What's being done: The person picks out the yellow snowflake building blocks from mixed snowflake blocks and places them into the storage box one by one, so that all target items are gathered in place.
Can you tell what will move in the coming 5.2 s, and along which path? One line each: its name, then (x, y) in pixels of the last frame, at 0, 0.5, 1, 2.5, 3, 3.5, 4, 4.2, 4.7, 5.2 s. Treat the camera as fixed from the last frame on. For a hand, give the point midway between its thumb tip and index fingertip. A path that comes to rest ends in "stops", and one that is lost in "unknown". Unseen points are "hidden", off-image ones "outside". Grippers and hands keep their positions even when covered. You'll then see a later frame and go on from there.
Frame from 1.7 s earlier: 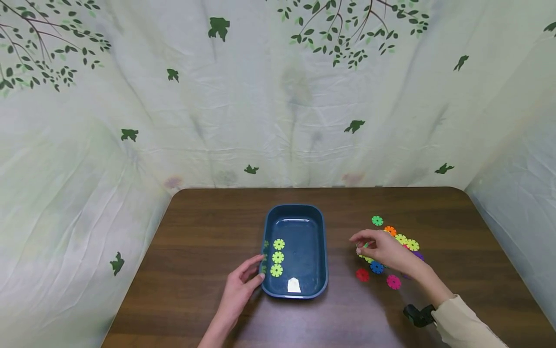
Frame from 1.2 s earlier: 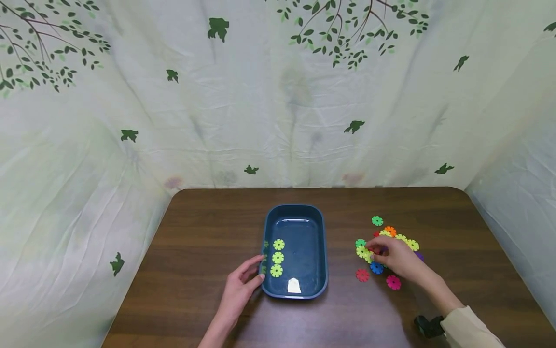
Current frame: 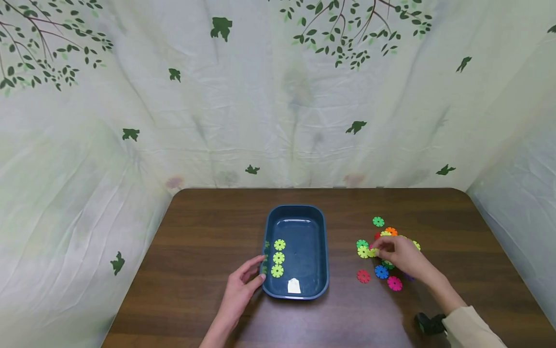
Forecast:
yellow snowflake block: (373, 252) (360, 242) (344, 234) (297, 225) (286, 227) (282, 229) (280, 233) stops
right hand: (366, 253) (353, 243) (336, 233) (289, 221) (279, 223) (275, 226) stops

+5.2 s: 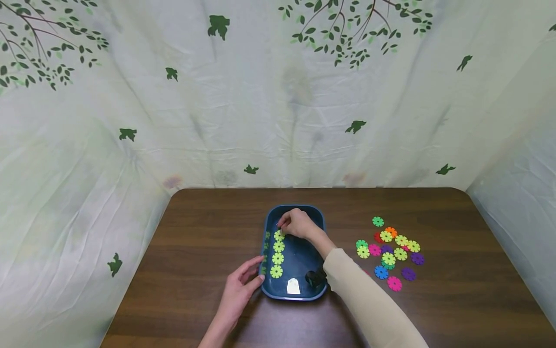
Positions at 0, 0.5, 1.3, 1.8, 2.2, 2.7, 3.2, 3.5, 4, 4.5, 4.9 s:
yellow snowflake block: (363, 252) (363, 252) (363, 252) (363, 252) (363, 252) (363, 252) (363, 252) (364, 253) (359, 249) (347, 233) (329, 225)
right hand: (272, 229) (272, 223) (299, 223) (325, 238) (345, 250) (354, 250) (352, 252) (354, 254) (352, 248) (339, 232) (321, 223)

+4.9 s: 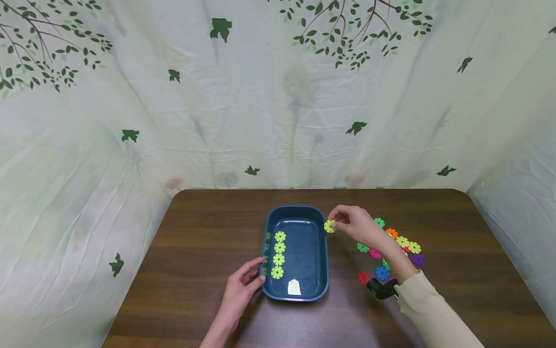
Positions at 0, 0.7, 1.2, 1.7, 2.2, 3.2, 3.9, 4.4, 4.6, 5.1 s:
yellow snowflake block: (330, 226) (305, 223) (294, 225) (288, 226) (287, 225) (282, 227) stops
right hand: (322, 223) (298, 220) (286, 221) (281, 222) (281, 221) (277, 223) (276, 225) (277, 222) (278, 217) (282, 212)

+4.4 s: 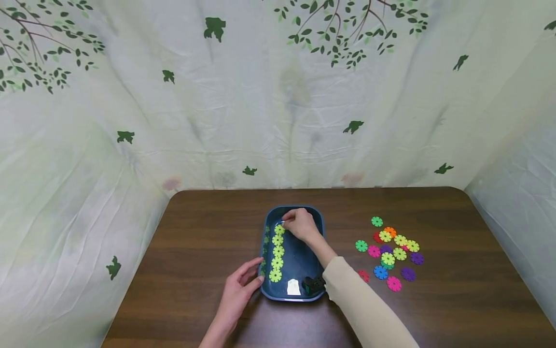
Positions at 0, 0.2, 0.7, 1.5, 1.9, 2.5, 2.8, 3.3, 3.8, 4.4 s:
right hand: (275, 222) (275, 218) (279, 213) (301, 227) (318, 239) (348, 253) (365, 254) (377, 256) stops

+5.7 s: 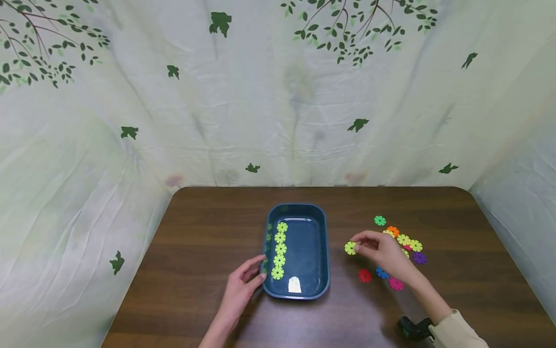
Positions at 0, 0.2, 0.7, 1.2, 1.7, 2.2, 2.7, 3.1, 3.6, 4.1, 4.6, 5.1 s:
yellow snowflake block: (351, 248) (344, 249) (326, 251) (309, 256) (296, 260) (289, 270) (289, 273) stops
right hand: (344, 246) (337, 247) (319, 248) (302, 252) (288, 258) (281, 266) (281, 270) (281, 270) (280, 256) (303, 242) (337, 240) (374, 239)

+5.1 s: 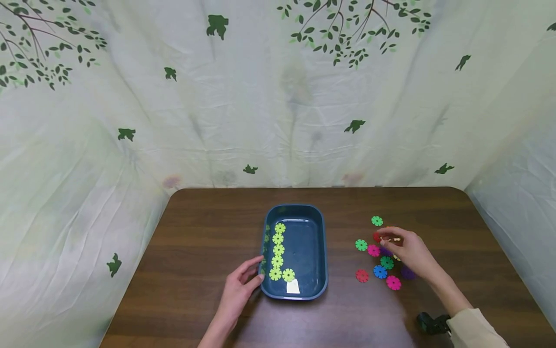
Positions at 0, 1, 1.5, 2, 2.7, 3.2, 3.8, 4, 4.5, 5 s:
yellow snowflake block: (385, 236) (385, 237) (385, 241) (380, 239) (368, 245) (353, 240) (331, 241) (323, 242) (309, 253) (298, 257)
right hand: (371, 239) (374, 236) (378, 239) (375, 238) (360, 243) (346, 239) (324, 238) (315, 240) (299, 249) (289, 253)

